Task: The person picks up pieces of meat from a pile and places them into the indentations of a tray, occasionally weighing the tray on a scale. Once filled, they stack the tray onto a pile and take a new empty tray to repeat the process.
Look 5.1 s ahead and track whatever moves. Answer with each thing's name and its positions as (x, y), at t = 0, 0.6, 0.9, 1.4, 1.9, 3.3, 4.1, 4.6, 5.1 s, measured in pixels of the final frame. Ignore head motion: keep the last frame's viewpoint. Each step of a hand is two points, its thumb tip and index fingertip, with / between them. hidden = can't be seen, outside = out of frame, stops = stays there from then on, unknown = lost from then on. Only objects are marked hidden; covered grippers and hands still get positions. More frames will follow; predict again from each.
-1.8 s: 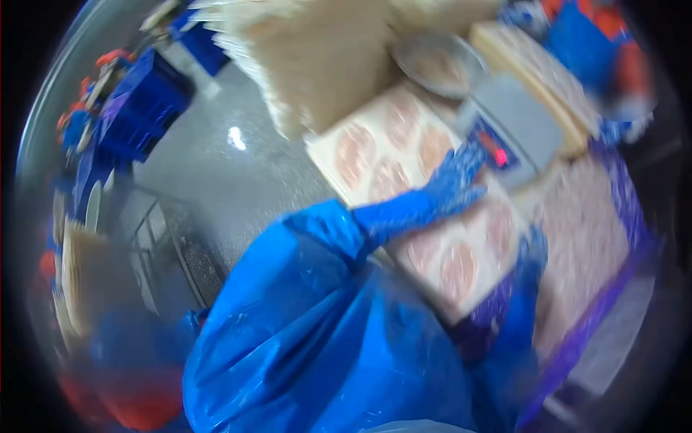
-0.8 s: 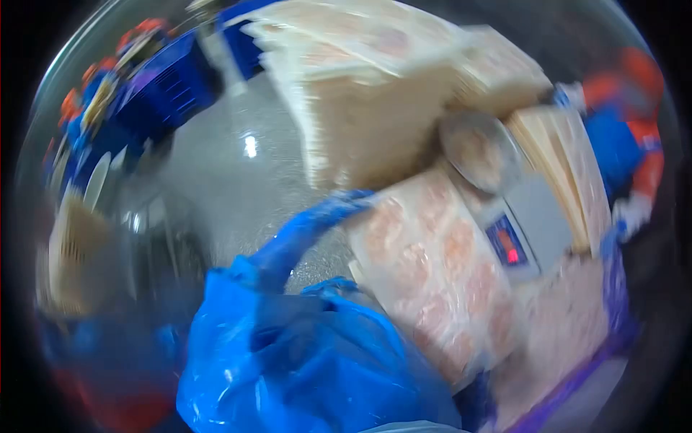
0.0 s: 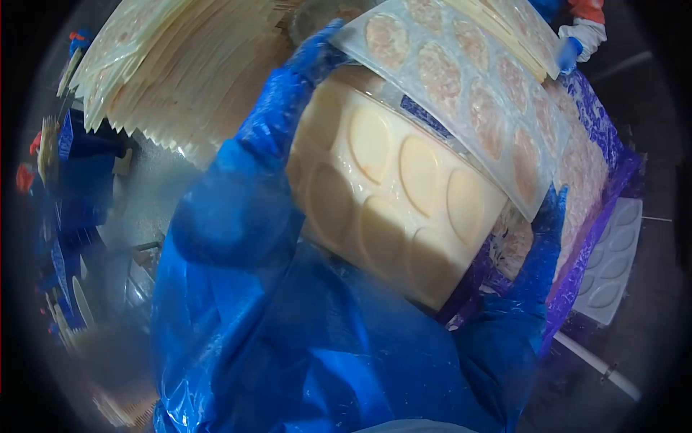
white mould tray filled with meat: (465, 92) outside (135, 4) (98, 49) stops
clump of raw meat scraps: hidden hidden hidden hidden (514, 247) (367, 186) (385, 219) stops
pink raw meat piece: hidden hidden hidden hidden hidden hidden (429, 214) (468, 204) (462, 206)
left hand: (337, 25)/(351, 28) (131, 145)/(172, 88) (134, 182)/(153, 146) (321, 220)/(346, 205) (514, 243)/(534, 233) (323, 206)/(334, 193) (426, 204)/(434, 194) (443, 204)/(466, 188) (417, 196)/(432, 184)
right hand: (550, 183)/(541, 169) (415, 46)/(446, 15) outside (350, 250)/(335, 261) (508, 257)/(533, 245) (380, 217)/(380, 209) (450, 213)/(453, 202) (453, 238)/(474, 217) (441, 221)/(453, 208)

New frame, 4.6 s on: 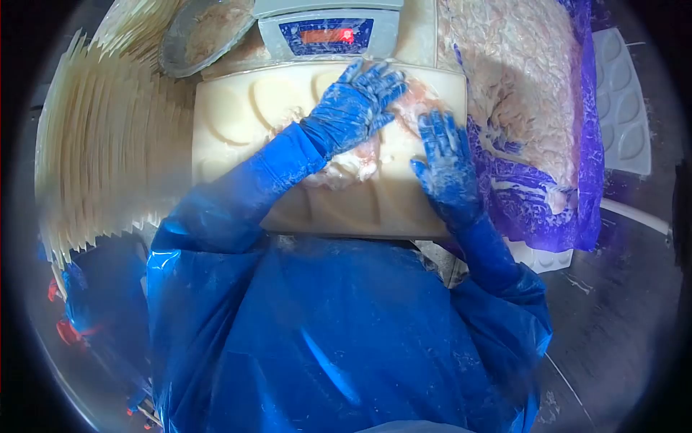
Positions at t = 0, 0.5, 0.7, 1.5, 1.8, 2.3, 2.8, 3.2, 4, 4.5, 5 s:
pink raw meat piece: hidden (366, 124) (358, 123) (334, 92) (340, 108) stops
pale raw meat piece: hidden hidden hidden hidden hidden (290, 137) (293, 137) (285, 108) stops
left hand: (392, 118)/(408, 88) (357, 126)/(366, 105) (354, 127)/(351, 108) (339, 132)/(345, 93) (327, 111)/(336, 78) (270, 150)/(267, 143) (256, 162)/(252, 150) (242, 105)/(247, 85) (283, 114)/(280, 75) (301, 186)/(299, 146) (304, 192)/(303, 180)
right hand: (423, 148)/(432, 112) (394, 137)/(397, 116) (369, 141)/(376, 121) (351, 140)/(349, 102) (343, 140)/(339, 93) (300, 138)/(296, 124) (322, 141)/(304, 124) (319, 104)/(317, 85) (292, 145)/(286, 110) (328, 191)/(332, 178) (323, 203)/(329, 180)

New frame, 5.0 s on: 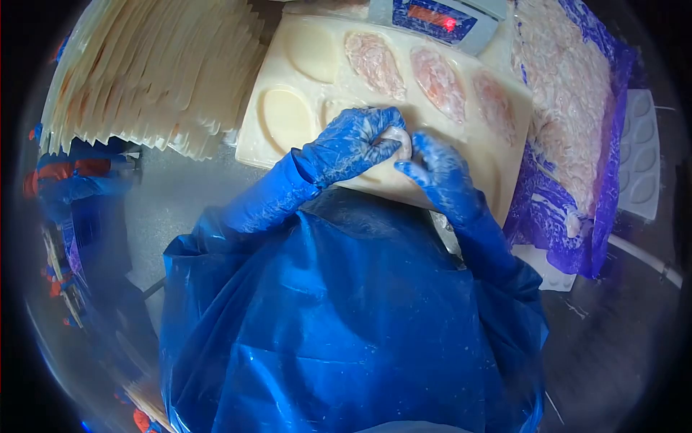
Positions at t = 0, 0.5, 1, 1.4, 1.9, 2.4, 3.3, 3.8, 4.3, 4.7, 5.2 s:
clump of raw meat scraps: (399, 137) (399, 137) (369, 136) (348, 136) (341, 153) (351, 152) (349, 127) stops
pink raw meat piece: (398, 141) (421, 156) (424, 151) stops
left hand: (394, 142)/(396, 130) (403, 169)/(424, 147) (382, 144)/(402, 127) (342, 143)/(339, 126) (336, 156)/(337, 134) (331, 148)/(336, 131) (329, 130)/(349, 106) (341, 138)/(360, 109) (341, 78)/(354, 53) outside outside
right hand: (405, 161)/(412, 142) (463, 154)/(455, 130) (443, 204)/(439, 187) (365, 137)/(364, 122) (353, 149)/(360, 142) (376, 163)/(370, 146) (371, 172)/(369, 147) (367, 141)/(357, 126) (360, 186)/(355, 139) (366, 169)/(356, 146) (384, 155)/(375, 141)

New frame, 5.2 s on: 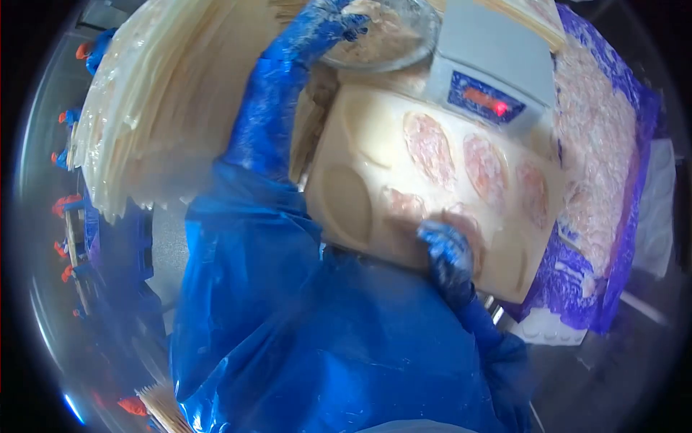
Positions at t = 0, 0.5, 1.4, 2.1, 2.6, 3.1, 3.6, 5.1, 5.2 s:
small strip of raw meat: (358, 18) (469, 244) (475, 251) hidden hidden hidden hidden hidden hidden
pink raw meat piece: hidden hidden hidden hidden hidden hidden (585, 212) (513, 260) (513, 260)
left hand: (363, 21)/(367, 18) (461, 258)/(484, 236) (450, 245)/(468, 237) (409, 253)/(428, 216) (426, 219)/(432, 177) (467, 279)/(492, 240) (471, 267)/(491, 238) (501, 276)/(522, 244) (502, 276)/(522, 244)
right hand: (433, 246)/(426, 233) (542, 270)/(539, 253) (480, 266)/(484, 257) (413, 260)/(429, 228) (436, 279)/(450, 250) (546, 255)/(556, 231) (588, 208)/(588, 200) (568, 228)/(574, 215) (568, 218)/(573, 206)

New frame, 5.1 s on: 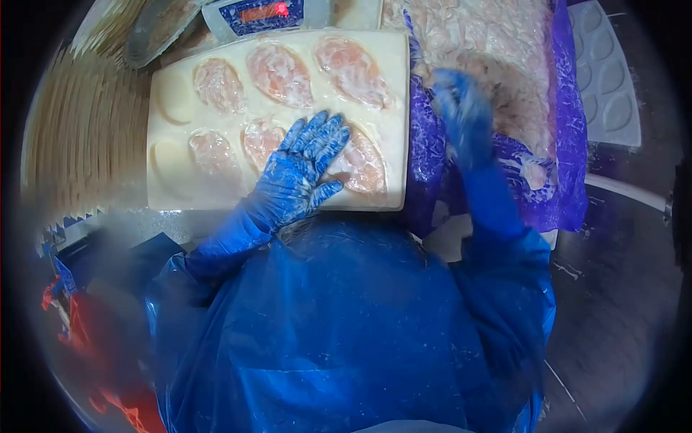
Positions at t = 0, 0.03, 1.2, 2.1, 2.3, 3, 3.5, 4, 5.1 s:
pink raw meat piece: hidden hidden (125, 194) (138, 201) (137, 197) hidden hidden hidden (132, 178)
left hand: (342, 181)/(348, 130) (342, 180)/(348, 130) (138, 205)/(129, 192) (163, 155)/(156, 148) (161, 145)/(151, 135) (187, 147)/(164, 118) (203, 151)/(186, 121) (200, 153)/(184, 127) (188, 163)/(178, 138)
right hand: (437, 93)/(443, 77) (438, 84)/(444, 69) (149, 145)/(149, 132) (186, 172)/(183, 173) (187, 177)/(180, 181) (283, 186)/(262, 181) (439, 54)/(439, 39) (495, 74)/(500, 65) (465, 100)/(473, 93)

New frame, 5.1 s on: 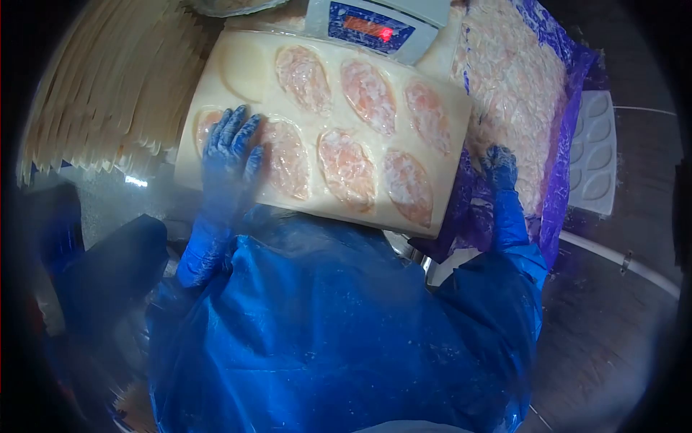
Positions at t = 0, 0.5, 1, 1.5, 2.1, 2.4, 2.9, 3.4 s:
pale raw meat piece: (493, 149) (450, 70) (242, 48) (240, 56) (234, 56) (231, 61) hidden hidden
left hand: (260, 146)/(258, 115) (230, 144)/(236, 118) (250, 50)/(261, 30) (223, 84)/(237, 64) (258, 56)/(239, 32) (289, 74)/(270, 39) (262, 59)/(241, 31) (276, 79)/(253, 44)
right hand: (483, 157)/(491, 153) (453, 77)/(449, 64) (249, 69)/(244, 53) (271, 40)/(257, 38) (292, 88)/(282, 83) (382, 100)/(372, 92) (466, 100)/(466, 97) (462, 87)/(463, 85)

